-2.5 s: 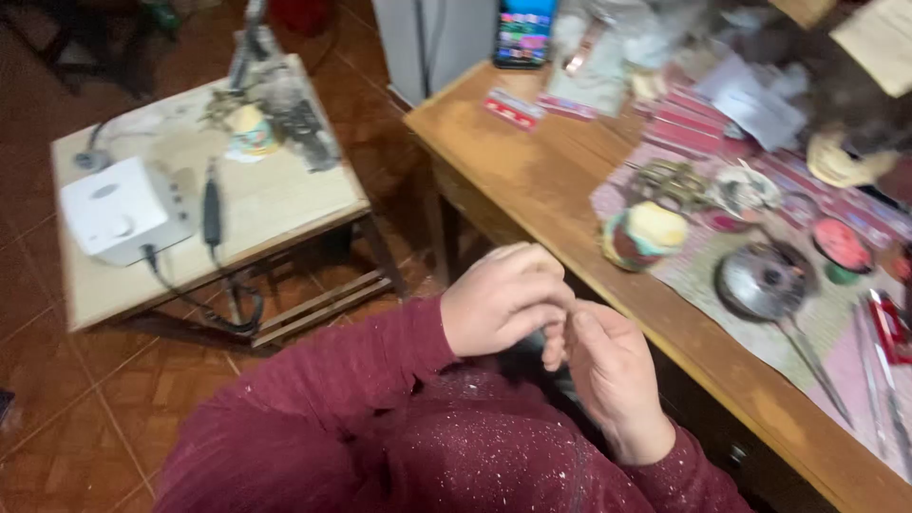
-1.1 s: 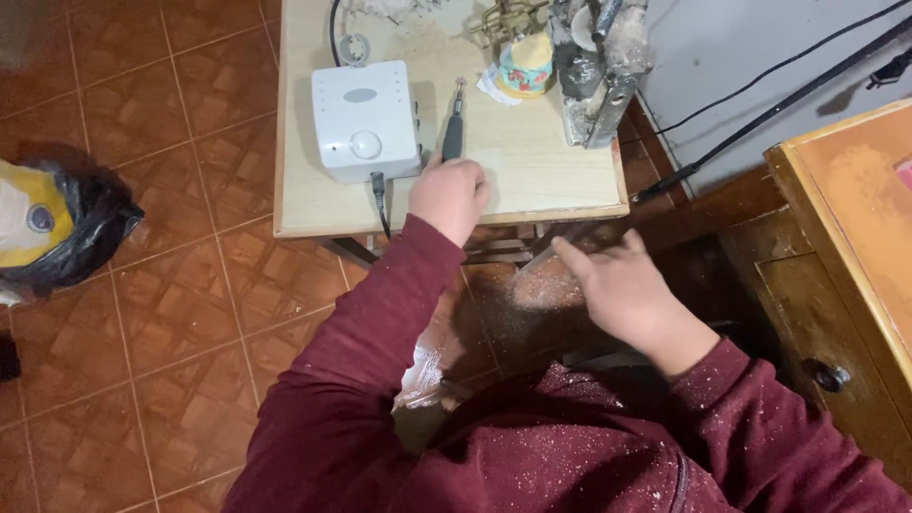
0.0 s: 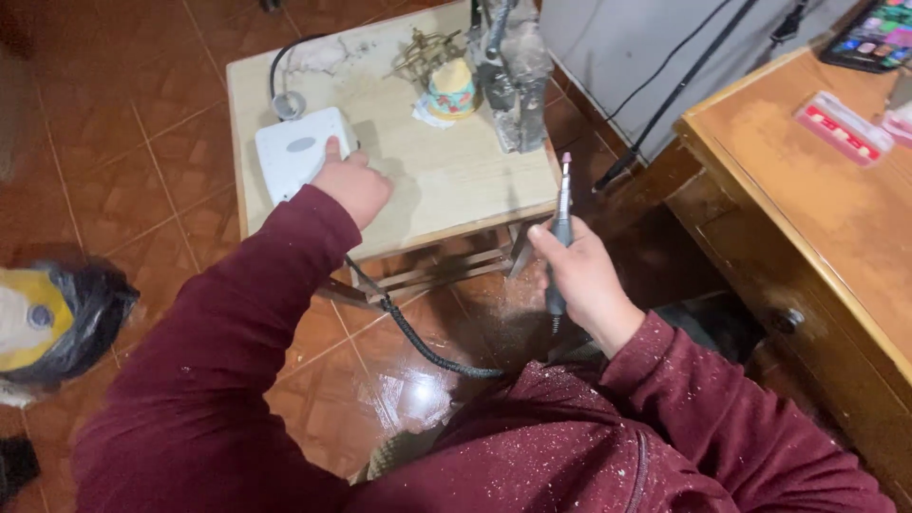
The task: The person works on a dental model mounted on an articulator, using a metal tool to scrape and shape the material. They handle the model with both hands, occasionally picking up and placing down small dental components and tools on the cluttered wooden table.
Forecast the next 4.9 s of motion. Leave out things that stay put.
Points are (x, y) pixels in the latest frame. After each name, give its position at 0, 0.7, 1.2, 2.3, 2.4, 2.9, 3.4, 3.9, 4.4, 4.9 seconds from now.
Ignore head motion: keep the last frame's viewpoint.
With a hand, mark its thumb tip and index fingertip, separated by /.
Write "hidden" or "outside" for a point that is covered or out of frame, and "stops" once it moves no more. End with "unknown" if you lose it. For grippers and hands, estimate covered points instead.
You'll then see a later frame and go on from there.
dark rotary dental handpiece: (560, 239) (552, 283) (546, 296) (544, 299) (543, 299) (544, 297) (540, 299) (544, 298) stops
small artificial tooth: hidden (494, 263) (512, 287) (515, 287) (515, 288) (515, 286) (517, 291) stops
left hand: (369, 197)/(370, 194) (492, 268)/(490, 261) (514, 291)/(512, 280) (513, 294)/(511, 283) (514, 293)/(511, 283) (514, 294)/(512, 283) (517, 294)/(517, 285) (517, 291)/(517, 282) (512, 289)/(514, 281) (518, 293)/(521, 284)
right hand: (534, 230)/(541, 236) (521, 285)/(517, 263) (508, 302)/(532, 301) (512, 298)/(528, 297) (511, 299)/(529, 295) (510, 304)/(536, 293) (515, 299)/(512, 304) (520, 295)/(520, 302) (519, 299)/(540, 299) (518, 303)/(543, 296)

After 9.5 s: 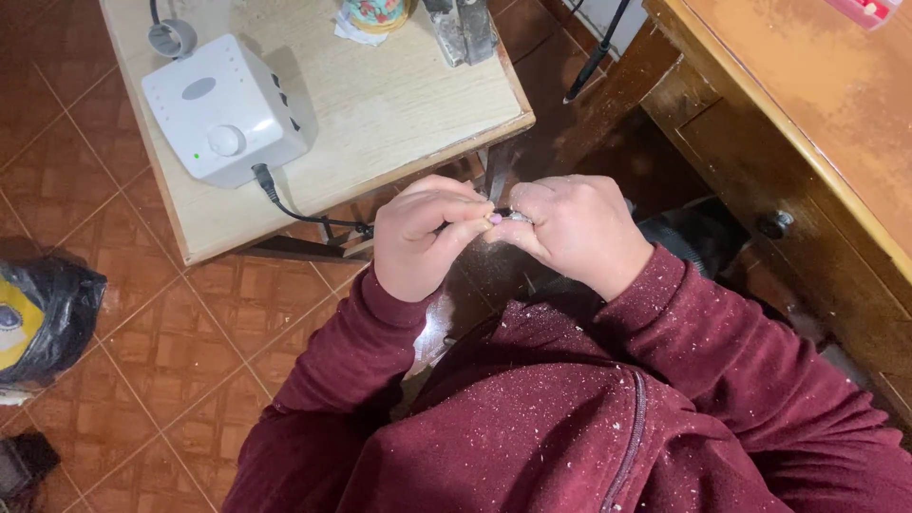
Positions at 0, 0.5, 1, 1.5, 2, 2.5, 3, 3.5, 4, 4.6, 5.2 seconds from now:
dark rotary dental handpiece: (519, 217) (519, 219) (519, 219) (546, 201) (541, 199) (566, 204) (567, 182) (413, 143) (330, 101) (350, 119) (350, 119)
left hand: (484, 224)/(486, 211) (488, 226)/(490, 212) (492, 224)/(491, 214) (490, 214)/(486, 198) (491, 221)/(492, 201) (331, 136)/(338, 134) (317, 147)/(331, 143) (451, 189)/(449, 187) (365, 145)/(361, 143) (568, 207)/(563, 196) (711, 387)/(687, 382)
right hand: (487, 237)/(530, 220) (490, 235)/(506, 227) (490, 237)/(511, 229) (501, 208)/(496, 215) (499, 213)/(500, 221) (525, 210)/(548, 182) (520, 190)/(546, 173) (504, 189)/(513, 117) (552, 182)/(552, 150) (575, 259)/(553, 230) (894, 510)/(857, 448)

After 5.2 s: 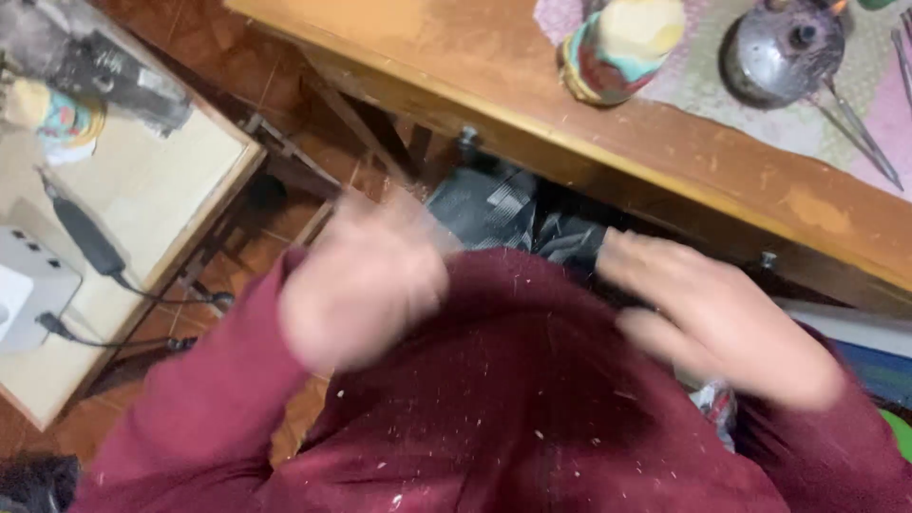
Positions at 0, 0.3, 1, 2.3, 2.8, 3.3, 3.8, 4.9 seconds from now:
dental model on articulator: (621, 43) (621, 43) (621, 43) (621, 43) (602, 22) (610, 23) outside (600, 7)
metal wax spatula: (859, 134) (859, 134) (859, 134) (841, 115) (823, 98) (848, 95) (831, 98) outside
left hand: (425, 293)/(411, 298) (538, 340)/(540, 337) (466, 215)/(468, 195) outside (609, 91)/outside outside outside outside
right hand: (584, 316)/(584, 276) (625, 299)/(611, 248) (592, 260)/(578, 246) (842, 140)/(844, 139) (816, 118)/(835, 85) (867, 81)/(836, 60) (880, 88)/(828, 75) outside

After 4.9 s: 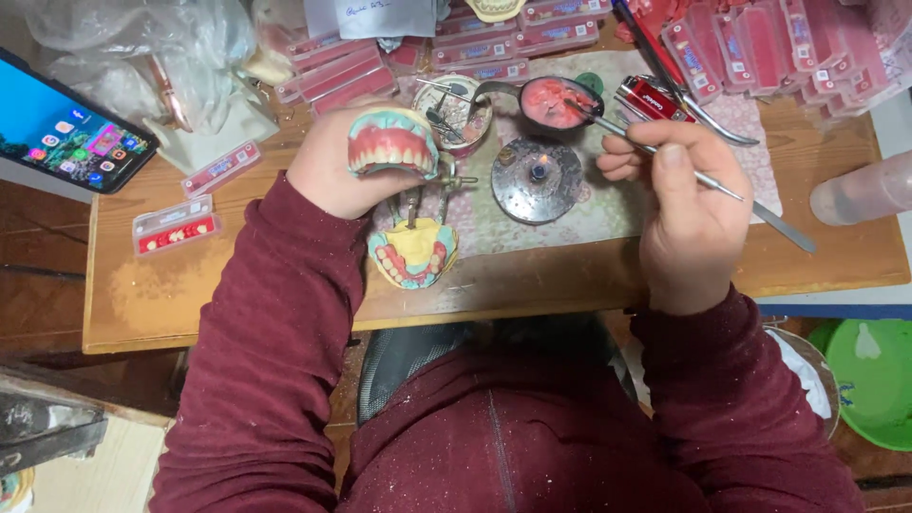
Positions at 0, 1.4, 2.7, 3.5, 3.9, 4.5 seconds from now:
metal wax spatula: (656, 154) (652, 146) (609, 215) (544, 265) (529, 282) (512, 279)
right hand: (675, 145)/(645, 136) (681, 127)/(628, 138) (628, 203)/(588, 213) (530, 276)/(499, 264) (530, 310)/(508, 292) (511, 312)/(488, 291)

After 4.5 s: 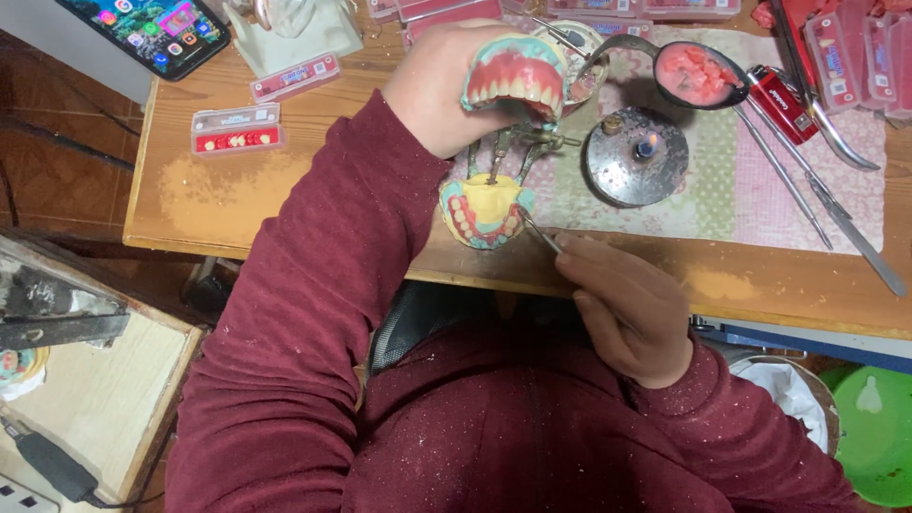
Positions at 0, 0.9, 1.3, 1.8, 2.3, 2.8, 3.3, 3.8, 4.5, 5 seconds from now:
metal wax spatula: (561, 252) (671, 243) (597, 256) (585, 260) (590, 251) (614, 242) (817, 207) (763, 210) (735, 232) (735, 232)
left hand: (532, 118)/(542, 67) (464, 131)/(431, 80) (536, 260)/(511, 194) (524, 255)/(520, 207) (531, 259)/(521, 203) (528, 263)/(521, 201) (519, 261)/(492, 186) (312, 194)/(303, 184) (377, 178)/(367, 175) (462, 273)/(476, 246)
right hand: (587, 285)/(571, 259) (662, 247)/(628, 218) (537, 309)/(572, 289) (520, 321)/(561, 290) (523, 319)/(565, 285) (541, 313)/(577, 274) (784, 202)/(796, 197) (759, 218)/(761, 217) (734, 268)/(734, 276) (508, 240)/(482, 235)

